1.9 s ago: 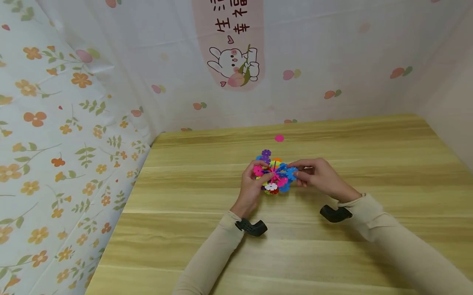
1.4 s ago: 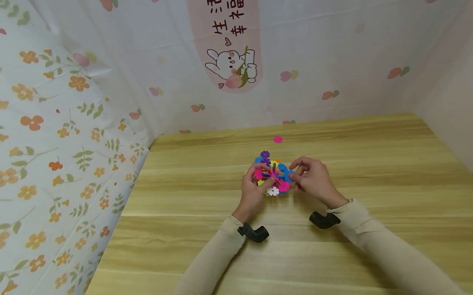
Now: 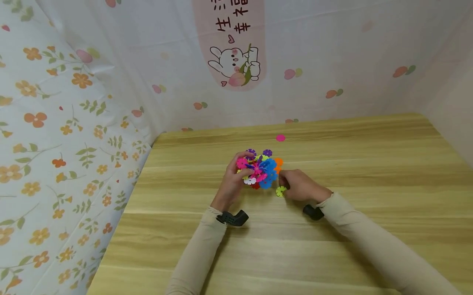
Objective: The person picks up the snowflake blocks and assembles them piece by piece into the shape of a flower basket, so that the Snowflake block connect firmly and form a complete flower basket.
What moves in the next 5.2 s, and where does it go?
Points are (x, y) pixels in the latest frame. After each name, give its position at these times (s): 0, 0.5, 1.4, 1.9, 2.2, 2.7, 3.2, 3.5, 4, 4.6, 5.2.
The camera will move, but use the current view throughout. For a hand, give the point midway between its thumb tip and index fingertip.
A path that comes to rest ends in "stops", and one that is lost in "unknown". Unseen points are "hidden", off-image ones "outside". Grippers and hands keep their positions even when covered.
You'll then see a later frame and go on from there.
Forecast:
multicolored snowflake block basket: (258, 171) (264, 173) (271, 175) (273, 178) (275, 180) (265, 178) (266, 179) (267, 179) (275, 190) (278, 194) (279, 195)
yellow-green snowflake block: (281, 191) (288, 170) (287, 167) (287, 170) (288, 171) (277, 169) (279, 170) (280, 171) (290, 185) (292, 190) (294, 192)
orange snowflake block: hidden hidden hidden hidden hidden hidden (288, 182) (294, 186) (295, 175) (289, 174) (288, 178)
blue snowflake block: (269, 166) (276, 171) (286, 179) (288, 181) (290, 184) (278, 179) (280, 181) (280, 181) (289, 198) (288, 203) (290, 205)
left hand: (256, 161) (265, 167) (273, 171) (275, 173) (277, 174) (265, 172) (266, 174) (267, 174) (275, 180) (277, 182) (278, 184)
right hand: (288, 190) (292, 170) (291, 169) (292, 172) (293, 175) (287, 164) (292, 183) (298, 186) (298, 176) (291, 173) (291, 179)

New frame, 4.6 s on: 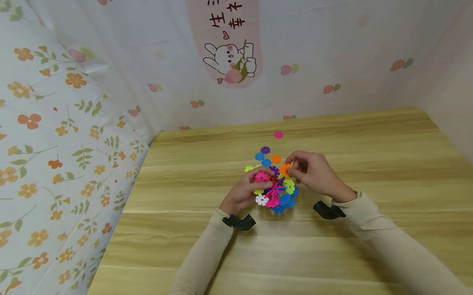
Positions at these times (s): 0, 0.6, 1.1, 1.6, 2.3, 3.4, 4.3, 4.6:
multicolored snowflake block basket: (276, 191) (277, 192) (280, 192) (280, 192) (283, 195) (284, 191) (286, 187) (286, 187)
yellow-green snowflake block: (290, 187) (291, 188) (295, 190) (295, 192) (298, 197) (300, 190) (302, 186) (302, 185)
orange snowflake block: (286, 170) (286, 175) (288, 176) (287, 178) (293, 182) (297, 178) (301, 171) (300, 173)
blue snowflake block: (286, 200) (288, 202) (293, 201) (293, 203) (294, 208) (295, 201) (298, 198) (297, 196)
left hand: (275, 179) (276, 181) (281, 183) (282, 184) (287, 185) stops
right hand: (289, 170) (289, 176) (294, 181) (293, 182) (299, 187) (299, 182) (304, 173) (303, 176)

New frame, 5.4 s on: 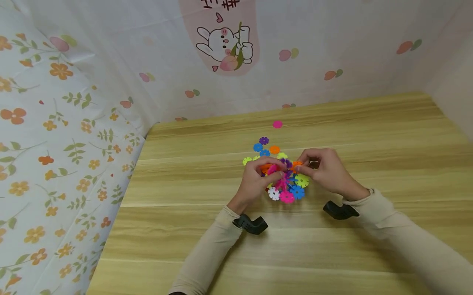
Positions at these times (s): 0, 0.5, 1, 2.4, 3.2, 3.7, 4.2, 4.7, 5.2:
multicolored snowflake block basket: (285, 179) (283, 184) (283, 183) (284, 187) (282, 195) stops
yellow-green snowflake block: (302, 180) (300, 188) (300, 185) (300, 194) (299, 201) (301, 196) (300, 194) stops
orange snowflake block: (296, 166) (299, 171) (295, 172) (298, 163) (299, 174) stops
blue snowflake block: (297, 192) (295, 199) (295, 197) (294, 204) (290, 211) (295, 205) (293, 204) (291, 206) (289, 205)
left hand: (287, 168) (285, 173) (283, 172) (285, 175) (284, 175) (282, 172) (281, 178) (286, 205) (283, 199)
right hand: (299, 170) (294, 175) (299, 173) (289, 173) (289, 186) stops

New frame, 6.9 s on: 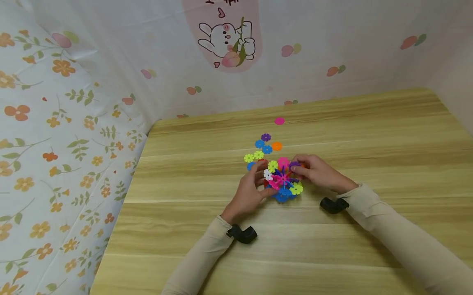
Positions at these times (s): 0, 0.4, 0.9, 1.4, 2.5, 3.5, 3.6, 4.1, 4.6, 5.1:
multicolored snowflake block basket: (283, 179) (278, 177) (277, 179) (278, 179) (270, 171) (277, 174) (278, 174) (281, 175) (279, 173) (278, 173)
yellow-green snowflake block: (296, 188) (291, 189) (286, 194) (288, 193) (285, 176) (293, 181) (294, 182) (299, 185) (294, 185) (293, 184)
orange snowflake block: (302, 165) (300, 168) (313, 173) hidden (299, 168) (298, 167) (299, 167) (300, 168) (298, 169) (295, 168)
blue snowflake block: (284, 193) (279, 193) (275, 197) (276, 197) (276, 184) (283, 189) (284, 190) (288, 193) (283, 191) (284, 191)
left hand: (277, 175) (273, 168) (274, 172) (278, 175) (266, 168) (272, 166) (273, 166) (280, 168) stops

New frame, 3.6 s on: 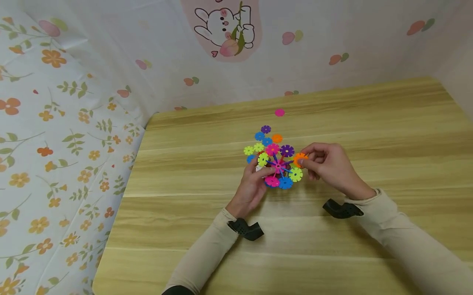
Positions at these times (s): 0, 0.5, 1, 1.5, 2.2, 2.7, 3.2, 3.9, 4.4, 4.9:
multicolored snowflake block basket: (279, 167) (283, 168) (281, 166) (279, 166) (278, 160) (277, 158) (290, 155) (302, 145) (321, 123) (319, 122)
yellow-green snowflake block: (296, 175) (300, 177) (295, 177) (295, 176) (293, 167) (291, 163) (305, 161) (315, 150) (332, 127) (331, 126)
orange snowflake block: (300, 160) (302, 160) (300, 161) (296, 160) (294, 155) (292, 151) (307, 152) (319, 141) (336, 120) (336, 119)
blue snowflake block: (285, 183) (290, 186) (285, 184) (285, 184) (284, 173) (282, 169) (293, 167) (304, 155) (320, 132) hidden
left hand: (274, 159) (281, 161) (282, 160) (281, 161) (267, 156) (266, 154) (289, 155) (299, 145) (313, 123) (254, 148)
right hand: (302, 160) (302, 164) (302, 165) (299, 164) (298, 154) (299, 154) (301, 152) (314, 141) (332, 120) unknown

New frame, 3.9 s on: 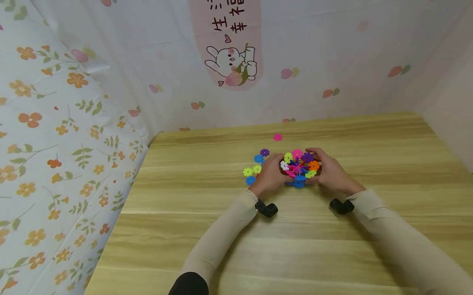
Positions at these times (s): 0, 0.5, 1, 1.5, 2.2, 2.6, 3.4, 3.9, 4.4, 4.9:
multicolored snowflake block basket: (299, 168) (316, 149) stops
yellow-green snowflake block: (310, 174) (326, 153) stops
orange snowflake block: (314, 166) (330, 147) stops
orange snowflake block: (275, 161) (275, 161) (275, 161) (272, 162) (280, 173) (283, 170) (280, 175) (267, 167) (265, 168) (274, 173)
blue snowflake block: (251, 180) (251, 180) (251, 180) (248, 181) (263, 177) (273, 174) (271, 178) (257, 167) (256, 168) (265, 171)
blue snowflake block: (265, 164) (265, 164) (265, 164) (265, 164) (265, 164) (265, 164) (265, 164) (271, 166) (277, 168) (284, 172)
blue snowflake block: (300, 178) (315, 157) hidden hidden hidden hidden hidden hidden hidden hidden
left hand: (296, 168) (308, 149) (253, 169) (251, 182) (265, 177) (273, 172) (276, 175) (264, 168) (263, 169) (272, 173)
right hand: (309, 165) (327, 147) unknown

